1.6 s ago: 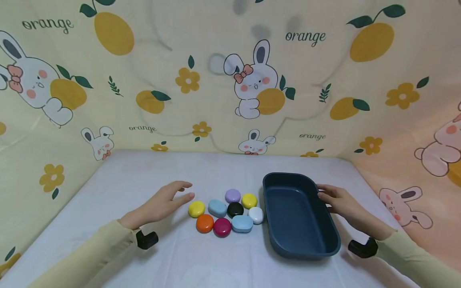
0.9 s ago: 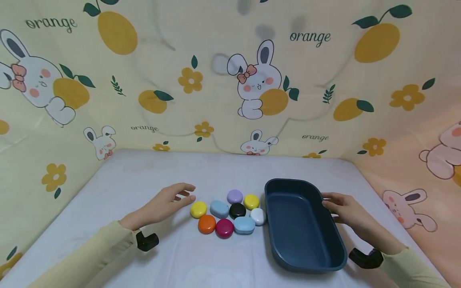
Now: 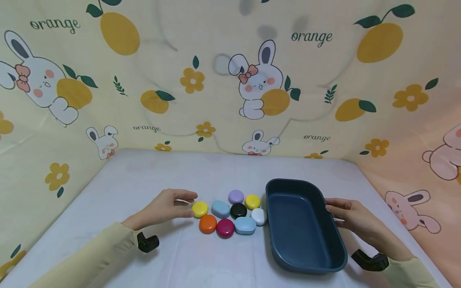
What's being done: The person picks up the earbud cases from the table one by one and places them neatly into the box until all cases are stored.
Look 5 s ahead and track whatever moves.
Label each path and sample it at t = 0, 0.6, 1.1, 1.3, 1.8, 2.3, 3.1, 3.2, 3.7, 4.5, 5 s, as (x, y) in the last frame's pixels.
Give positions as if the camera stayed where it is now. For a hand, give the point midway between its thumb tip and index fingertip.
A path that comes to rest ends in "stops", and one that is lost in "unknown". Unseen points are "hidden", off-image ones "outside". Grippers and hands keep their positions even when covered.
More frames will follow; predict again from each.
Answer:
yellow round earbud case: (200, 210) (200, 210) (200, 210) (200, 210) (200, 209) (199, 208) (242, 194) (253, 194) (279, 193) (277, 202) (277, 202)
left hand: (200, 205) (201, 205) (204, 207) (204, 208) (206, 209) (206, 208) (248, 195) (259, 195) (284, 194) (286, 187) (253, 183)

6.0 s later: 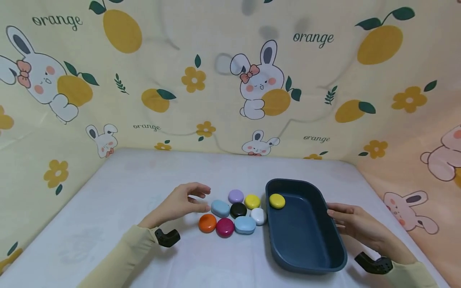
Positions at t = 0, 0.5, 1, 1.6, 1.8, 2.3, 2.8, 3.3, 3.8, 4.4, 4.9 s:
orange round earbud case: (207, 223) (207, 223) (207, 223) (208, 224) (208, 223) (208, 223) (205, 220) (242, 200) (280, 194) (290, 194) (292, 202)
left hand: (215, 198) (216, 204) (213, 218) (215, 222) (215, 223) (216, 224) (212, 220) (250, 202) (287, 195) (296, 194) (288, 182)

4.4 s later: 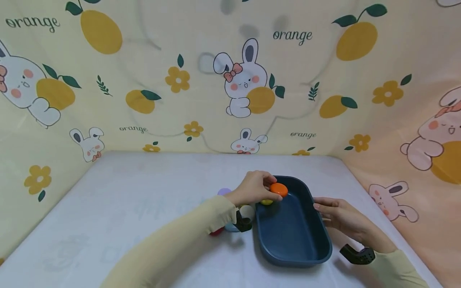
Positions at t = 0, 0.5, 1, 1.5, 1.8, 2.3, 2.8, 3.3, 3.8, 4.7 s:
left hand: (283, 190) (274, 178) (233, 196) (223, 219) (220, 220) (218, 221) (218, 222) (219, 223) (221, 226) (220, 227)

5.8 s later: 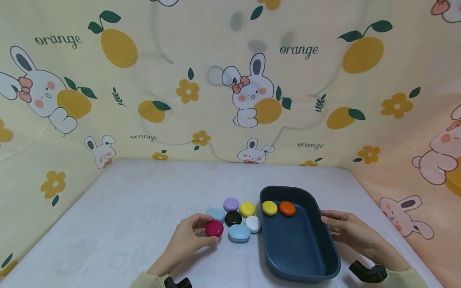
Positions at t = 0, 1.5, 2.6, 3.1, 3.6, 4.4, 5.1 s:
magenta round earbud case: (214, 229) (218, 228) (271, 198) (276, 202) (278, 205) (281, 222) (275, 241)
left hand: (221, 229) (224, 228) (277, 200) (282, 201) (284, 205) (286, 206) (246, 189)

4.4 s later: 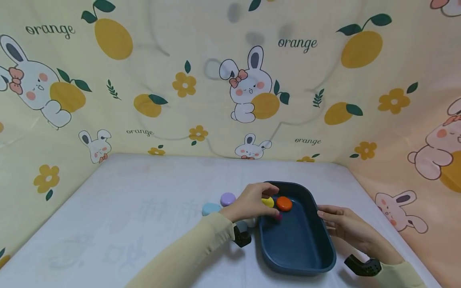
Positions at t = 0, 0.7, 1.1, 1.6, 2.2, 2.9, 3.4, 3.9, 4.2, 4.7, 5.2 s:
magenta round earbud case: (277, 217) (271, 236) stops
left hand: (283, 201) (244, 185) (216, 188) (208, 196) (208, 198) (207, 200) (210, 201) (214, 204) (217, 207) stops

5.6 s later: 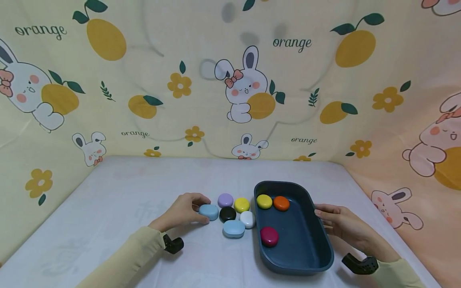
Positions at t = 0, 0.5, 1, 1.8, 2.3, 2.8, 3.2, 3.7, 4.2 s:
light blue oval earbud case: (209, 211) (208, 209) (209, 207) (211, 203) (222, 200) (242, 198) (260, 197) (269, 201) (272, 202)
left hand: (215, 211) (214, 209) (214, 207) (217, 203) (229, 200) (248, 198) (266, 198) (275, 202) (279, 203)

